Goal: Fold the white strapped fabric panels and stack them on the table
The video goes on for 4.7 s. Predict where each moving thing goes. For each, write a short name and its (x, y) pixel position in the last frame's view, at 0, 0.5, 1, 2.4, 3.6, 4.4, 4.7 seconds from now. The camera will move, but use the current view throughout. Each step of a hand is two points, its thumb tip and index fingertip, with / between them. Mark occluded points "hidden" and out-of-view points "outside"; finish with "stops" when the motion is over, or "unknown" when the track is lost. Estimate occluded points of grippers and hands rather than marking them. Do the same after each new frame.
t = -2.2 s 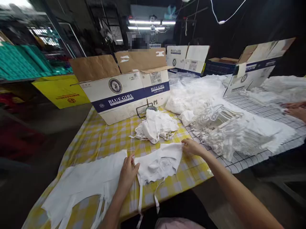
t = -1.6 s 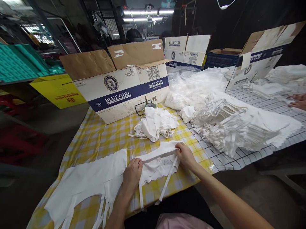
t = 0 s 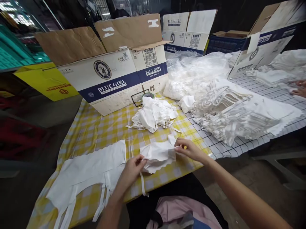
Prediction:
white strapped camisole top: (158, 155) (160, 157) (160, 159) (181, 225) (163, 155) (161, 154) (160, 153)
left hand: (146, 159)/(146, 163) (139, 154)/(147, 147) (145, 156)/(145, 154) unknown
right hand: (176, 147)/(177, 150) (178, 139)/(170, 136) (173, 143)/(171, 143) (247, 168)/(242, 160) (175, 134)/(172, 127) (166, 129)/(163, 125) (182, 135)/(184, 135)

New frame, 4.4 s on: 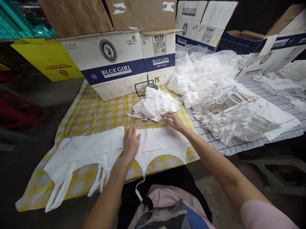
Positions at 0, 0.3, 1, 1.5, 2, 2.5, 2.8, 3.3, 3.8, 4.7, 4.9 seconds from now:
white strapped camisole top: (159, 143) (158, 142) (159, 137) (159, 137) (159, 137) (159, 137) (161, 136) (169, 142) (167, 140) (159, 133) (158, 134)
left hand: (141, 134)/(138, 127) (138, 134)/(134, 136) (150, 142)/(150, 131) (143, 137)/(141, 127) (158, 143)/(156, 132) (183, 132)/(183, 122) unknown
right hand: (167, 120)/(164, 117) (181, 128)/(183, 129) (173, 130)/(171, 123) (174, 131)/(173, 123) (180, 137)/(179, 129) (190, 168)/(189, 160) (202, 176)/(202, 181) (249, 198)/(248, 206) (241, 170)/(236, 171) (185, 147)/(184, 146) (185, 141)/(185, 143)

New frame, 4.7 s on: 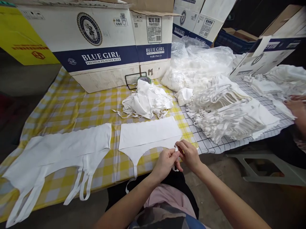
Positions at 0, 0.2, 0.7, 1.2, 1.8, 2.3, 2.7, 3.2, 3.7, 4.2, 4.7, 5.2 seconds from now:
left hand: (178, 150)/(184, 157) (168, 144)/(169, 141) (163, 139)/(163, 140) (163, 136)/(164, 137) (164, 135)/(163, 137) (164, 137)/(165, 138) (163, 145)/(166, 137) (156, 139)/(161, 132) (145, 141)/(148, 132) (162, 144)/(167, 136) (161, 146)/(166, 136) (127, 162)/(131, 149)
right hand: (177, 148)/(175, 147) (177, 142)/(177, 144) (174, 138)/(173, 140) (166, 135)/(165, 134) (166, 134)/(164, 134) (169, 137)/(167, 138) (172, 148)/(169, 147) (169, 152)/(172, 153) (169, 146)/(171, 148) (166, 143)/(167, 146) (167, 146)/(168, 149) (143, 195)/(142, 185)

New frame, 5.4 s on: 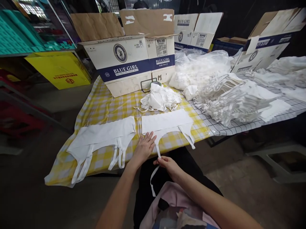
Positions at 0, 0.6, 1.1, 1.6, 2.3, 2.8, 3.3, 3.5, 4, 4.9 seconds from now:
left hand: (154, 144)/(157, 135) (154, 144)/(157, 136) (155, 142)/(159, 136) (165, 135)/(164, 128) (163, 135)/(163, 138) (158, 127)/(158, 129) (158, 125)/(159, 126) (158, 125)/(159, 126) (158, 125)/(158, 127) (155, 133)/(158, 128)
right hand: (158, 157)/(156, 163) (198, 175)/(187, 168) (177, 135)/(175, 144) (169, 133)/(167, 139) (164, 132)/(163, 135) (162, 125)/(161, 127) (164, 125)/(161, 127) (164, 125)/(162, 127) (163, 123)/(161, 125) (167, 147)/(163, 146)

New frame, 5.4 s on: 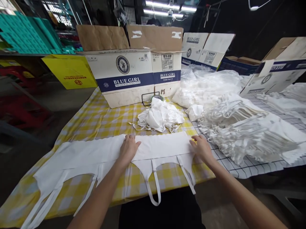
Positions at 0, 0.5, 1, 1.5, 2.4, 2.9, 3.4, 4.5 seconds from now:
white strapped camisole top: (164, 149) (165, 148) (177, 129) (170, 170) (169, 170) (161, 196) (1, 210) (77, 157)
left hand: (139, 141)/(135, 138) (141, 139)/(139, 140) (130, 135)/(132, 132) (132, 195)/(138, 196) (132, 196)/(139, 192) (118, 200)/(121, 196) unknown
right hand: (190, 142)/(190, 140) (186, 136)/(188, 137) (212, 128)/(209, 126) (210, 178)/(205, 178) (211, 181)/(208, 181) (217, 178)/(214, 177) (115, 153)/(121, 157) (119, 146)/(120, 137)

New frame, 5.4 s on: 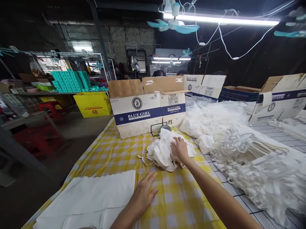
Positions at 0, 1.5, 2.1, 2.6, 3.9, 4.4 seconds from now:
white strapped camisole top: (173, 145) (171, 206) (238, 216) (192, 226) (175, 210) (178, 209)
left hand: (155, 188)/(157, 173) (161, 183)/(170, 161) (113, 199)/(115, 201) (142, 186)/(143, 174) (168, 215)/(173, 197) outside
right hand: (173, 143)/(173, 140) (186, 177)/(174, 169) (252, 159)/(240, 162) (202, 170)/(197, 164) (208, 207)/(202, 203) (214, 195)/(210, 192)

